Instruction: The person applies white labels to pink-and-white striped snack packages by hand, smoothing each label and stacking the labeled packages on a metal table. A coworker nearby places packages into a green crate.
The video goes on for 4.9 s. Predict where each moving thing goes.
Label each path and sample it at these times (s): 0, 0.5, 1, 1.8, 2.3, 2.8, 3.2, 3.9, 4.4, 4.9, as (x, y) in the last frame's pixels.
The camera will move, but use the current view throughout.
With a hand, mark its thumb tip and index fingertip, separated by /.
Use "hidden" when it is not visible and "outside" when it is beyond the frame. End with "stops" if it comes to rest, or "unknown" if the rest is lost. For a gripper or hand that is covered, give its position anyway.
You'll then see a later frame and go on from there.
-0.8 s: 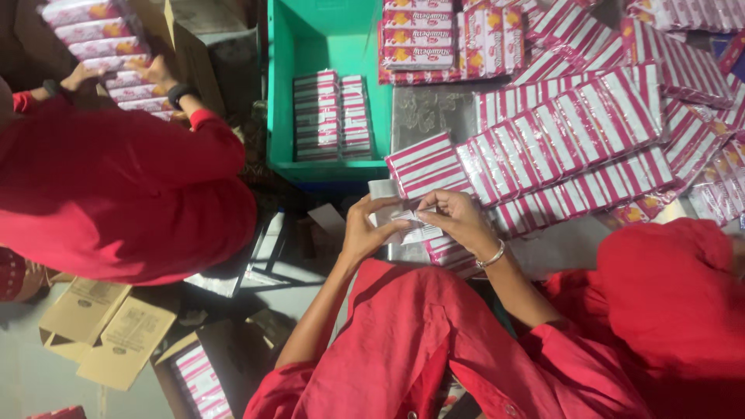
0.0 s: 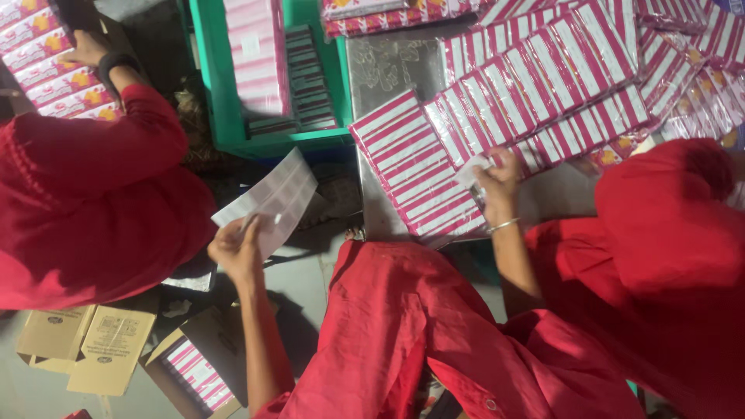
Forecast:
white barcode label sheet: (270, 205) (273, 222) (278, 220) (283, 224) (279, 228) (271, 224) (298, 213) (337, 212) (321, 210) (328, 200)
pink-and-white striped snack package: (417, 170) (417, 170) (417, 170) (428, 181) (388, 175) (312, 96) stops
pink-and-white striped snack package: (530, 85) (530, 85) (530, 85) (530, 85) (530, 85) (519, 102) (454, 182) (403, 180) stops
small white barcode label: (471, 171) (431, 186) (439, 183) (439, 188) (396, 180) (311, 91) stops
small white barcode label: hidden hidden hidden hidden hidden hidden hidden (348, 216) (410, 166) (406, 192)
left hand: (257, 219)/(252, 218) (274, 223)/(268, 218) (275, 223)/(268, 220) (284, 223)/(277, 218) (279, 228)/(273, 225) (268, 226)/(263, 224) (307, 212)/(304, 212) (332, 209)/(340, 212) (321, 222)/(317, 198) (383, 195)/(359, 197)
right hand: (475, 169)/(492, 150) (430, 187)/(447, 176) (430, 183)/(460, 159) (409, 219)/(417, 192) (401, 191)/(435, 176) (432, 93)/(452, 69) (398, 223)/(402, 201) (363, 213)/(358, 203) (415, 167)/(419, 162) (407, 187)/(413, 183)

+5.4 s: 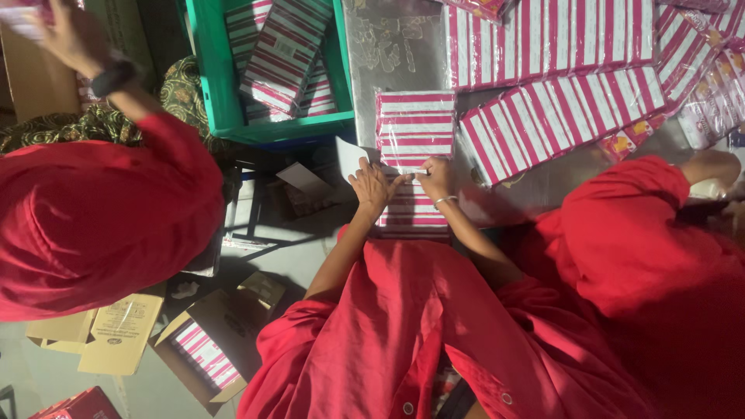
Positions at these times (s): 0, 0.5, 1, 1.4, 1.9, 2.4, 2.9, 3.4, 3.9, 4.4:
white barcode label sheet: (353, 161) (345, 165) (337, 165) (293, 170) (281, 171) (317, 173) (292, 155) (317, 179) (335, 196) (330, 190)
pink-and-white striped snack package: (416, 164) (416, 164) (399, 161) (311, 103) (299, 70) stops
pink-and-white striped snack package: outside outside outside outside outside outside outside (402, 171) (387, 172) (387, 172)
small white barcode label: (412, 175) (412, 177) (395, 170) (308, 105) (302, 76) stops
left hand: (408, 177)/(373, 171) (405, 175)/(371, 168) (376, 186)/(346, 187) (322, 172)/(300, 175) (321, 165)/(287, 172) (317, 132)/(313, 156) (298, 161)/(289, 142) (313, 194)/(290, 160) (331, 192)/(322, 179) (328, 207)/(333, 186)
right hand: (415, 174)/(422, 172) (422, 174)/(445, 152) (402, 195)/(428, 179) (332, 95)/(343, 68) outside outside outside (420, 129)/(426, 125) (336, 175)/(330, 163) (324, 198)/(320, 182)

